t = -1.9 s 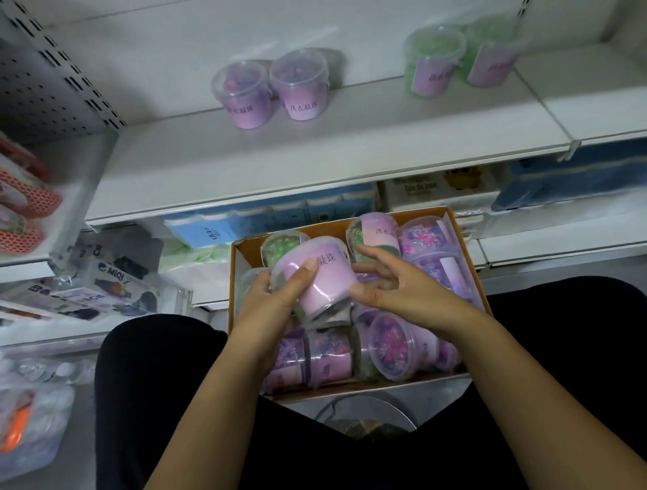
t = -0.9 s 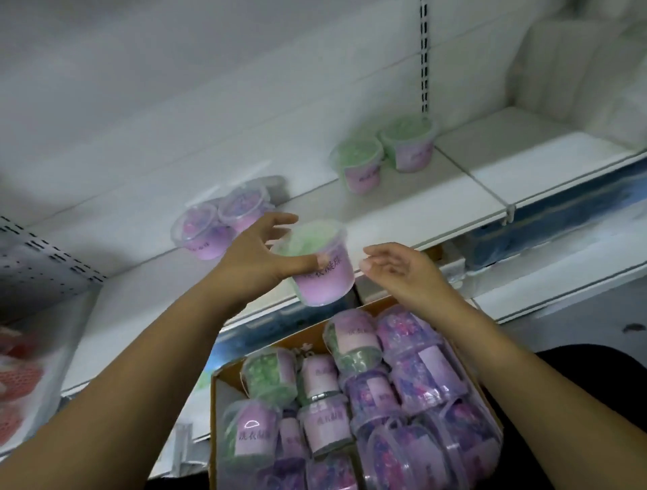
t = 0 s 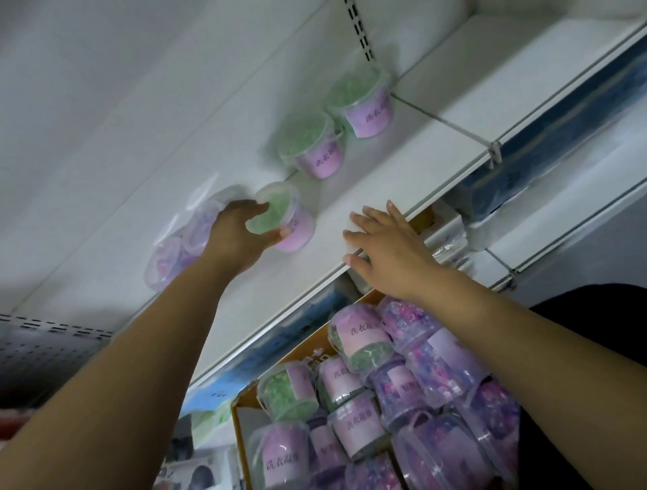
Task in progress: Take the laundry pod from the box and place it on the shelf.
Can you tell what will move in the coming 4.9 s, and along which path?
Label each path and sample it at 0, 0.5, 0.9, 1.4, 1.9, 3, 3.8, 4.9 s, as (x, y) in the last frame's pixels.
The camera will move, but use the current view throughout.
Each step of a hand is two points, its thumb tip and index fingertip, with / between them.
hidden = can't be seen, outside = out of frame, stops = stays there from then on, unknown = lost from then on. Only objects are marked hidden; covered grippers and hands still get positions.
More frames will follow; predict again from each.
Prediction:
tub of green laundry pods: (283, 216) (273, 196) (272, 190) (270, 187) (264, 184) stops
tub of green laundry pods: (361, 336) (361, 336) (361, 336) (361, 336) (361, 336) (346, 341) (342, 368) (225, 305)
left hand: (290, 230)/(267, 203) (278, 200)/(257, 180) (273, 196)/(256, 175) (270, 197)/(250, 183) (285, 338)/(267, 322) outside/(250, 485) outside (176, 400)/(176, 383)
right hand: (346, 249)/(342, 226) (344, 243)/(342, 219) (343, 244)/(341, 220) (343, 245)/(342, 218) (348, 312)/(338, 280) (359, 368)/(338, 309) (354, 398)/(332, 336) (246, 355)/(223, 293)

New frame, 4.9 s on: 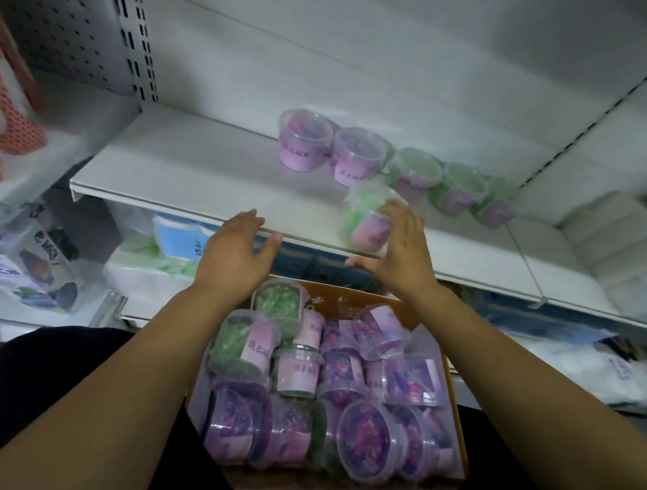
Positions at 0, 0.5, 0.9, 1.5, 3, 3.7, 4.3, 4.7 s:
tub of green laundry pods: (370, 216) (389, 210) (413, 209) (418, 210) (421, 216) stops
tub of green laundry pods: (279, 305) (279, 305) (279, 305) (279, 305) (283, 313) (343, 352) (367, 349) (374, 357)
left hand: (277, 234)/(263, 219) (309, 243)/(302, 221) (308, 245)/(304, 223) (303, 248)/(303, 223) (217, 323)/(199, 343) (355, 344)/(323, 336) (366, 347)/(339, 330) (407, 334)/(374, 323)
right hand: (348, 260)/(380, 209) (398, 233)/(394, 210) (424, 226)/(421, 208) (425, 230)/(427, 208) (285, 348)/(302, 293) (345, 389)/(389, 313) (392, 397)/(404, 319) (404, 397)/(415, 321)

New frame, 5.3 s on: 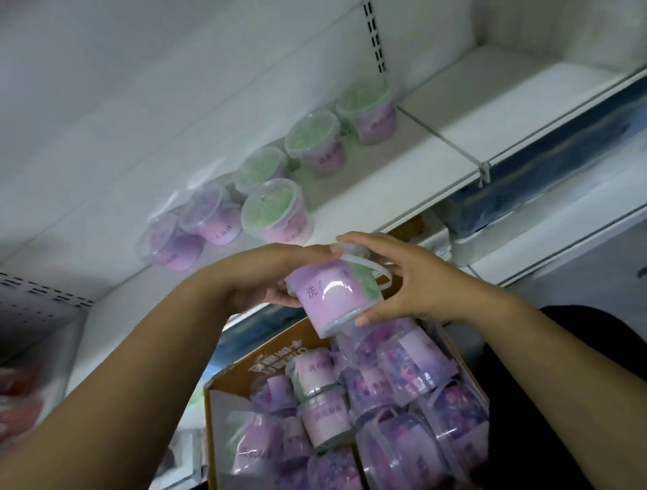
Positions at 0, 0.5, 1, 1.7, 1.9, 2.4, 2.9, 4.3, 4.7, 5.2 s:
tub of green laundry pods: (337, 293) (345, 184) (346, 170) (349, 170) (348, 169) (347, 175) stops
tub of green laundry pods: (251, 443) (251, 443) (251, 443) (251, 443) (251, 443) (251, 443) (251, 443) (251, 468) (239, 446) (254, 406)
left hand: (342, 256)/(340, 263) (368, 151)/(345, 149) (372, 157)/(314, 145) (375, 159)/(330, 161) (351, 161)/(318, 162) (265, 333)/(249, 318) (220, 469)/(225, 473) (222, 458)/(242, 447) (194, 461)/(219, 436) (188, 423)/(218, 394)
right hand: (358, 324)/(339, 237) (371, 240)/(395, 165) (385, 229)/(411, 179) (392, 235)/(407, 184) (390, 246)/(402, 199) (340, 334)/(333, 293) (313, 449)/(306, 400) outside/(210, 429) (219, 451)/(256, 414) (243, 430)/(252, 392)

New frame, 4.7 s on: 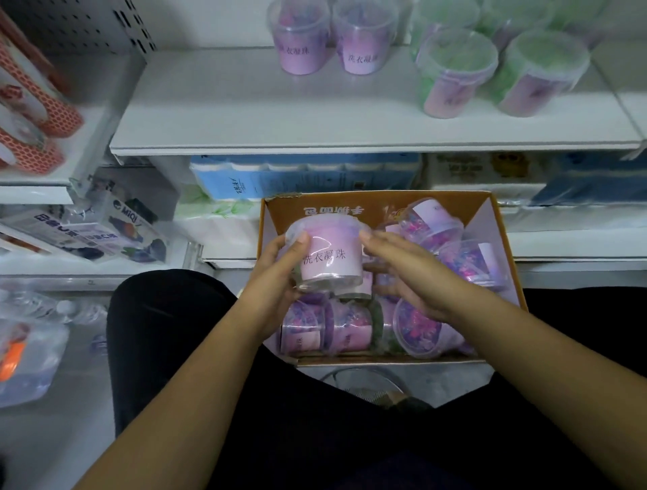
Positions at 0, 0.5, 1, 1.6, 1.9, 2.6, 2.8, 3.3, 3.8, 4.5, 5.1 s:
tub of green laundry pods: (328, 253) (377, 223) (532, 155) outside (630, 80) (613, 75) stops
tub of purple laundry pods: (472, 265) (472, 265) (472, 265) (472, 265) (472, 265) (472, 265) (472, 265) (472, 265) (472, 265) (451, 261) (350, 288)
left hand: (311, 238)/(305, 238) (363, 194)/(340, 199) (625, 109)/(512, 137) outside outside/(626, 41) outside/(607, 25) outside/(606, 36) (576, 89)/(549, 77) (323, 246)/(289, 239) (295, 268)/(266, 266) (344, 275)/(333, 270)
right hand: (357, 236)/(357, 235) (407, 225)/(384, 211) (581, 148)/(554, 124) outside outside (628, 137)/(643, 123) (633, 132)/(646, 117) (603, 140)/(611, 128) (451, 240)/(483, 204) (460, 221)/(488, 230) (393, 247)/(354, 286)

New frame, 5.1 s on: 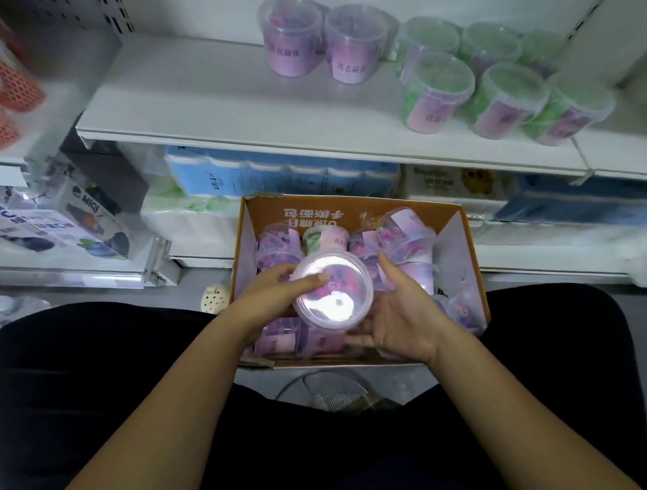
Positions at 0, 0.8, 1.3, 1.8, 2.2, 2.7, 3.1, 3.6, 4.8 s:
tub of purple laundry pods: (332, 290) (295, 228) (284, 147) (243, 89) (223, 61) (218, 37) (220, 31) stops
left hand: (328, 277)/(315, 272) (277, 180)/(269, 221) (213, 111)/(218, 166) (211, 140)/(169, 127) (204, 131)/(172, 126) (197, 116)/(174, 126) (199, 116)/(177, 129) (208, 119)/(176, 126) (241, 301)/(233, 310)
right hand: (376, 251)/(336, 289) (316, 194)/(324, 164) (290, 141)/(291, 110) (244, 113)/(234, 80) (238, 65)/(204, 34) (237, 46)/(199, 14) (237, 40)/(202, 4) (237, 72)/(232, 31) (387, 317)/(412, 310)

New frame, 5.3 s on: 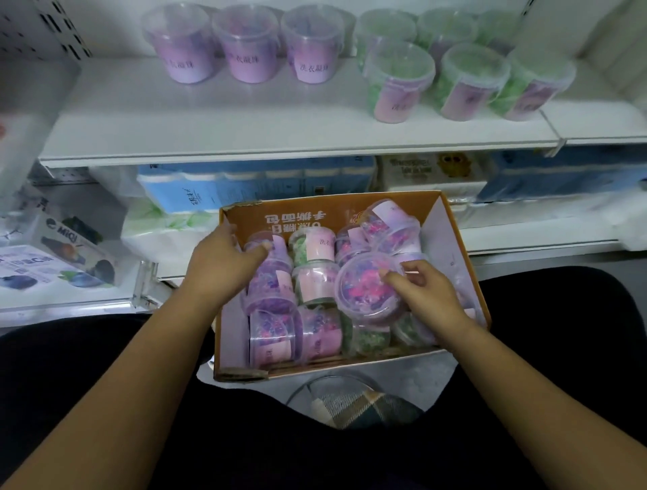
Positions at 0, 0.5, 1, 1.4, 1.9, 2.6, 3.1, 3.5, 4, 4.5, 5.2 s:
tub of purple laundry pods: (370, 288) (333, 296) (320, 256) (325, 172) (326, 107) (319, 82) stops
tub of purple laundry pods: (440, 311) (440, 311) (440, 311) (440, 311) (440, 311) (440, 311) (440, 311) (440, 311) (440, 311) (427, 315) (355, 276)
left hand: (271, 240)/(240, 228) (321, 266)/(313, 275) (305, 211)/(309, 235) (264, 149)/(269, 178) (259, 157)/(233, 140) (257, 150)/(235, 139) (257, 161)/(234, 140) (254, 168)/(225, 148) (266, 255)/(209, 250) (273, 279)/(204, 269) (336, 253)/(319, 268)
right hand: (381, 269)/(393, 272) (361, 259)/(347, 276) (338, 256)/(337, 225) (357, 169)/(349, 151) (348, 120)/(336, 98) (328, 97)/(324, 64) (324, 105)/(322, 71) (325, 122)/(321, 79) (405, 253)/(413, 227) (414, 300)/(428, 290) (375, 248)/(367, 259)

